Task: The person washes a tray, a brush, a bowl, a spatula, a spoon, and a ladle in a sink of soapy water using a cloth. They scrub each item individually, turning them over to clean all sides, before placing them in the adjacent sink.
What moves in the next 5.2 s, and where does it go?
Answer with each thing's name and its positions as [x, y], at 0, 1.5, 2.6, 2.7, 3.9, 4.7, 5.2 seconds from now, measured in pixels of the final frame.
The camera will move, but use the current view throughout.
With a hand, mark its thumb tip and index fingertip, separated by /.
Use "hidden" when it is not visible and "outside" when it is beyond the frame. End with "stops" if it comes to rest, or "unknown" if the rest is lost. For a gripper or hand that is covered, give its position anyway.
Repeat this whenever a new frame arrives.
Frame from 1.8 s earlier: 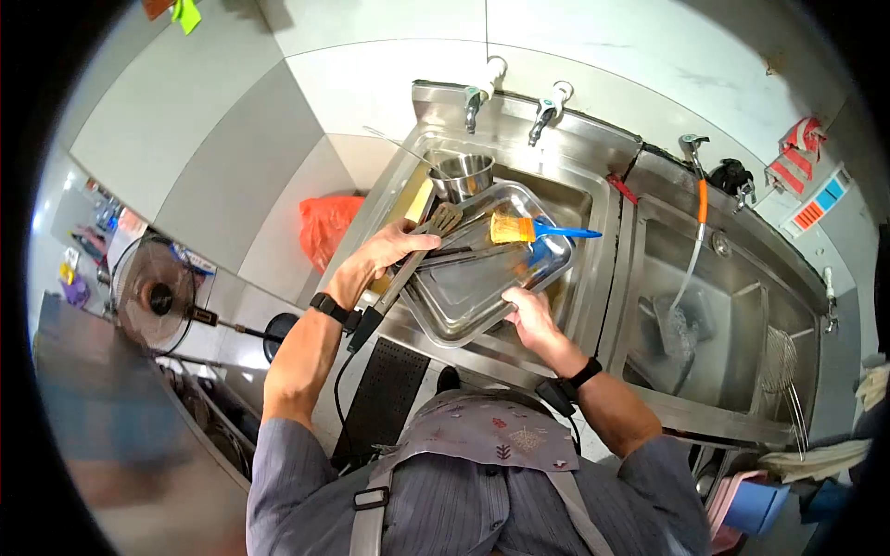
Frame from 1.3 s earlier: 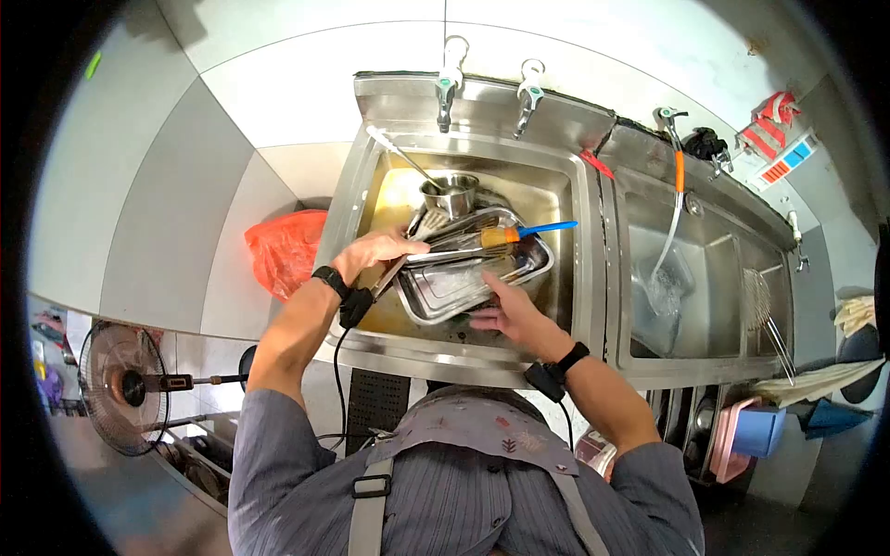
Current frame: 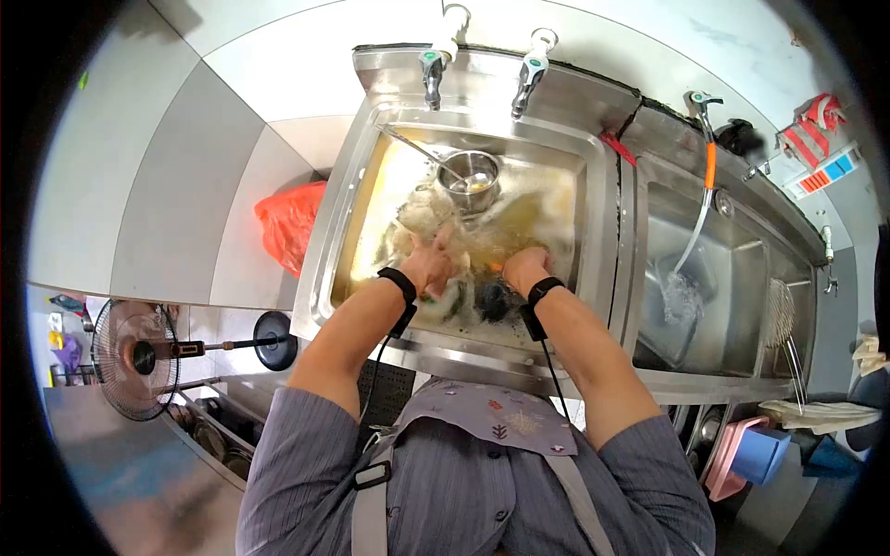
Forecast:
dark blue scrubbing cloth: [494, 299] [482, 279] [475, 274] [478, 274] [477, 268] [490, 273] [476, 278]
left hand: [431, 286]/[446, 267] [446, 275]/[441, 283] [454, 272]/[446, 276] [453, 274]/[444, 279] [456, 261]/[450, 275] [431, 269]/[419, 262] [446, 279]/[439, 267]
right hand: [529, 276]/[531, 276] [478, 244]/[480, 240] [456, 236]/[463, 222] [461, 234]/[472, 225] [460, 235]/[457, 211] [476, 233]/[483, 209] [460, 233]/[470, 221]

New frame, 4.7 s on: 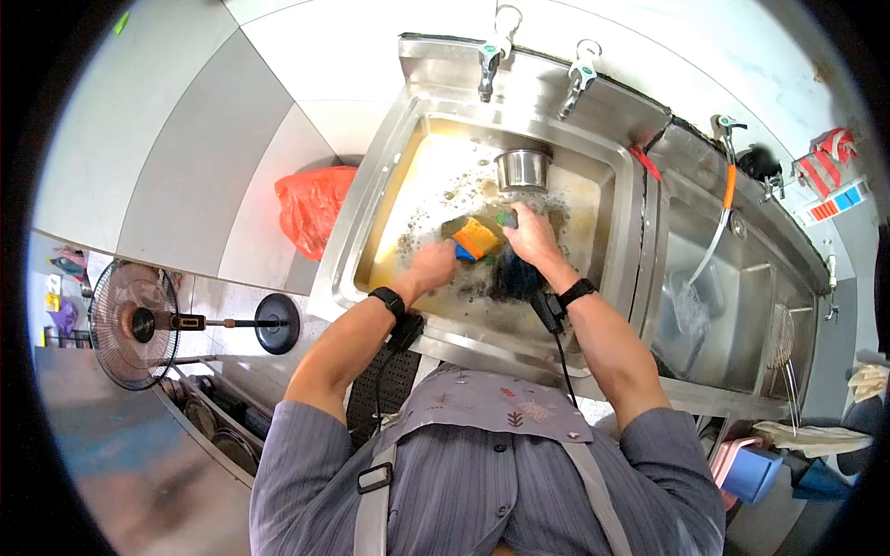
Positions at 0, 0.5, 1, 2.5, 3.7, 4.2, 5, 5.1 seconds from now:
blue-handled brush with orange bristles: [466, 249] [479, 257] [472, 250] [480, 256] [491, 247] [503, 255] [493, 265] [498, 255]
dark blue scrubbing cloth: [516, 270] [503, 273] [517, 263] [496, 276] [524, 257] [525, 234] stops
left hand: [458, 259]/[446, 251] [475, 271]/[468, 258] [477, 268]/[468, 264] [481, 268]/[468, 278] [505, 280]/[494, 285] [459, 269]/[456, 268] [447, 254]/[458, 247] [446, 256]/[457, 248]
right hand: [507, 228]/[515, 205] [493, 226]/[501, 215] [499, 218]/[501, 207] [494, 241]/[487, 220] [489, 249]/[492, 265] [513, 256]/[513, 255] [506, 265]/[503, 260] [512, 255]/[509, 248]

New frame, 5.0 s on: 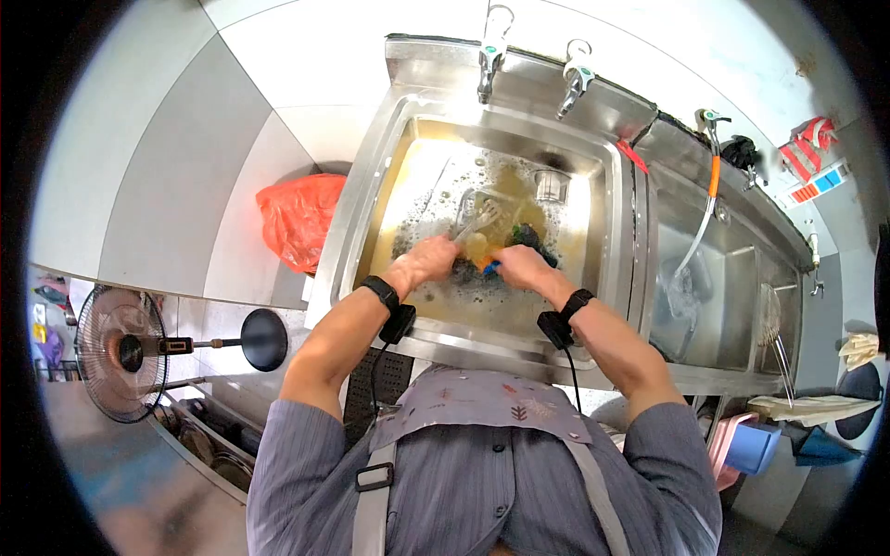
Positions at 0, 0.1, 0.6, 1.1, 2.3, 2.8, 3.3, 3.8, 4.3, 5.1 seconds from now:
blue-handled brush with orange bristles: [491, 265] [496, 256] [494, 262] [499, 255] [505, 258] [514, 234] [597, 218] [614, 226] [609, 244] [608, 215]
slotted steel tongs: [469, 228] [468, 229] [466, 232] [462, 235] [460, 239] [460, 239] [459, 239] [465, 243] [471, 243] [449, 253]
dark blue scrubbing cloth: [530, 242] [525, 238] [525, 241] [520, 267] [513, 276] stops
left hand: [446, 258]/[455, 250] [445, 260]/[454, 251] [441, 267]/[448, 257] [442, 268]/[453, 259] [442, 280]/[451, 265] [441, 278]/[454, 265] [441, 267]/[447, 267] [444, 262]/[453, 253] [455, 267]/[457, 261] [452, 303]/[453, 292]
right hand: [504, 265]/[501, 260] [510, 254]/[506, 248] [504, 260]/[506, 254] [509, 257]/[507, 255] [523, 262]/[503, 252] [533, 239]/[514, 228] [619, 231]/[600, 214] [643, 243]/[619, 222] [636, 253]/[609, 237] [639, 228]/[608, 204]

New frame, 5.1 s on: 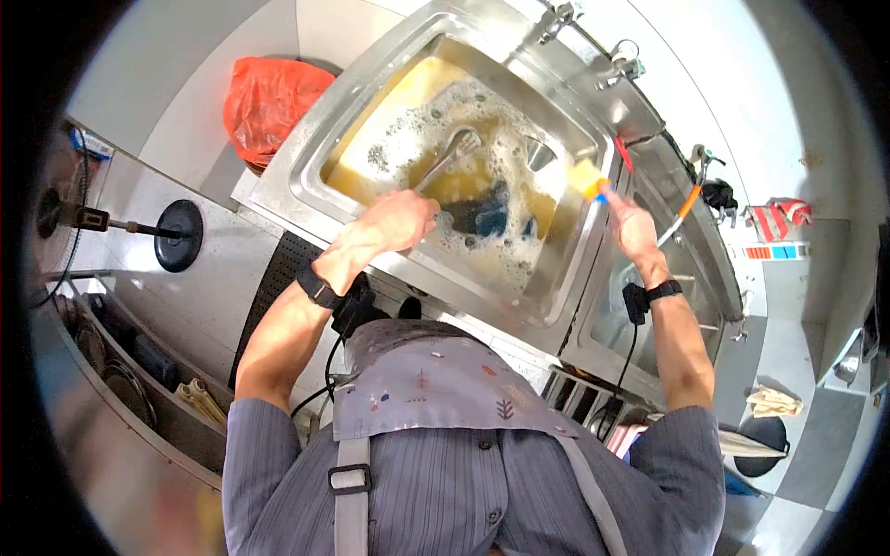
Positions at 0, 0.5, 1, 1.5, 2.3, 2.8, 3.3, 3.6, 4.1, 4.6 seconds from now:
blue-handled brush with orange bristles: [598, 190] [601, 198] [638, 267] [685, 304] [687, 271] stops
steel cup-shaped ladle: [538, 154] [538, 154] [538, 154] [538, 154] [571, 157] [612, 143] stops
slotted steel tongs: [439, 165] [443, 163] [465, 162] [479, 161] [447, 161] [449, 155] [425, 136] [428, 119] [483, 172] [480, 197]
dark blue scrubbing cloth: [483, 215] [483, 215] [483, 215] [483, 215] [483, 215] [483, 215] [485, 238] [473, 244] [514, 206] [506, 203]
left hand: [428, 217]/[429, 207] [428, 223]/[427, 216] [448, 224]/[450, 213] [458, 221]/[465, 211] [425, 179]/[412, 170] [431, 181]/[420, 173] [420, 149]/[408, 144] [436, 131]/[428, 135] [488, 187]/[473, 186] [487, 208]/[474, 212]
right hand: [622, 213]/[603, 180] [605, 235]/[602, 206] [609, 278]/[601, 257] [680, 309]/[684, 303] [547, 172]/[569, 148] [504, 180]/[536, 160] [484, 214]/[477, 195] [486, 232]/[478, 221] [537, 177]/[538, 167] [486, 170]/[481, 155]

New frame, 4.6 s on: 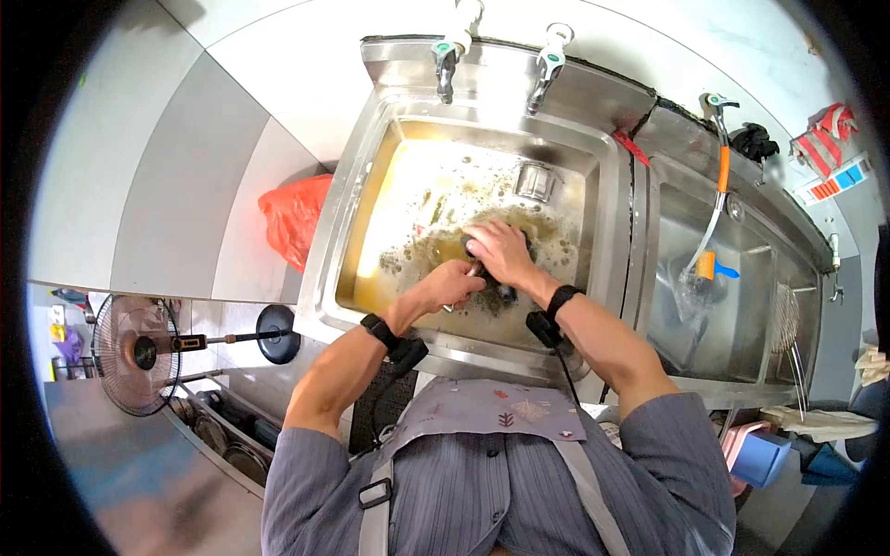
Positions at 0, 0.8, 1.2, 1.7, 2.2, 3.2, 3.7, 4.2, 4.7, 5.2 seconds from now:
slotted steel tongs: [471, 274] [464, 255] [469, 259] [443, 240] [459, 237] [463, 246] [455, 236] [455, 242] [461, 240] [467, 250]
dark blue scrubbing cloth: [501, 270] [500, 250] [496, 255] [493, 260] [487, 265] [495, 245] [500, 246] [497, 259] [498, 225] [505, 261]
left hand: [482, 282]/[472, 289] [472, 271]/[461, 280] [475, 280]/[466, 286] [452, 265]/[450, 267] [451, 266]/[446, 263] [453, 245]/[463, 263] [454, 247]/[470, 252] [453, 254]/[466, 255] [459, 266]/[462, 278] [463, 262]/[473, 273]
right hand: [471, 244]/[467, 228] [495, 215]/[495, 211] [478, 221]/[475, 215] [494, 226]/[502, 213] [490, 237]/[476, 224] [484, 209]/[486, 191] [500, 209]/[501, 203] [482, 229]/[486, 224] [461, 261]/[464, 254] [486, 225]/[492, 230]

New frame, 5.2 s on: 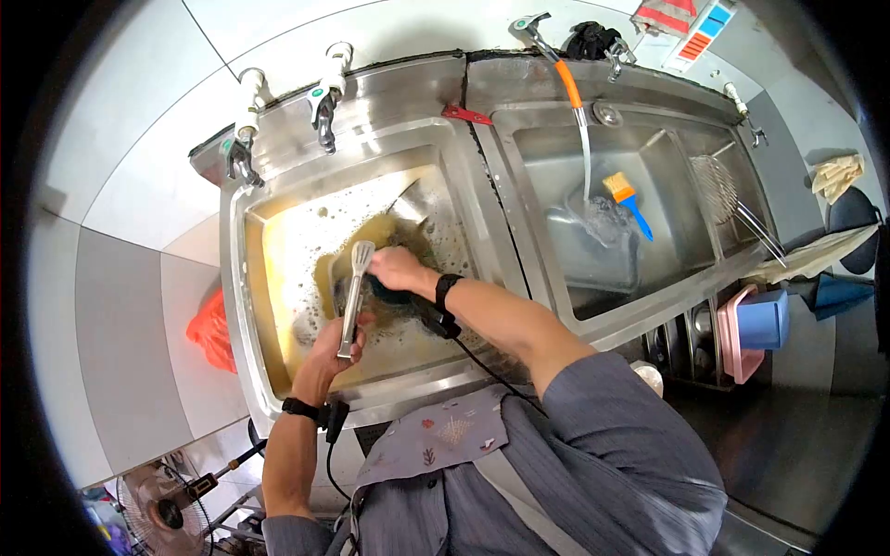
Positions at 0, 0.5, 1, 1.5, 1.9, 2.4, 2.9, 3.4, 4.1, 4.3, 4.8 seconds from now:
slotted steel tongs: [353, 299] [346, 303] [349, 293] [361, 291] [367, 304] [359, 313] [364, 319] [339, 306] [325, 284] [315, 284] [323, 286]
dark blue scrubbing cloth: [394, 289] [413, 294] [386, 298] [393, 299] [410, 300] [421, 296] [421, 296] [435, 311] [363, 308] [383, 308] [363, 298]
metal tap lever with green cap: [530, 24] [530, 24] [530, 24] [530, 24] [530, 24] [530, 24] [521, 31] [511, 29] stops
left hand: [356, 312]/[371, 316] [345, 314]/[362, 323] [352, 304]/[365, 313] [361, 305]/[369, 316] [359, 305]/[361, 310] [358, 296]/[352, 312] [363, 295]/[366, 300] [335, 287]/[339, 284] [310, 262]/[323, 262] [284, 252]/[298, 262] [295, 252]/[304, 264]
right hand: [362, 265]/[373, 266] [382, 253]/[384, 251] [356, 285]/[354, 280] [378, 246]/[385, 252] [396, 259]/[396, 249] [428, 171]/[428, 165] [521, 44]/[523, 39] [423, 308]/[405, 281] [380, 325]/[366, 318] [389, 300]/[380, 296] [380, 314]/[370, 306]

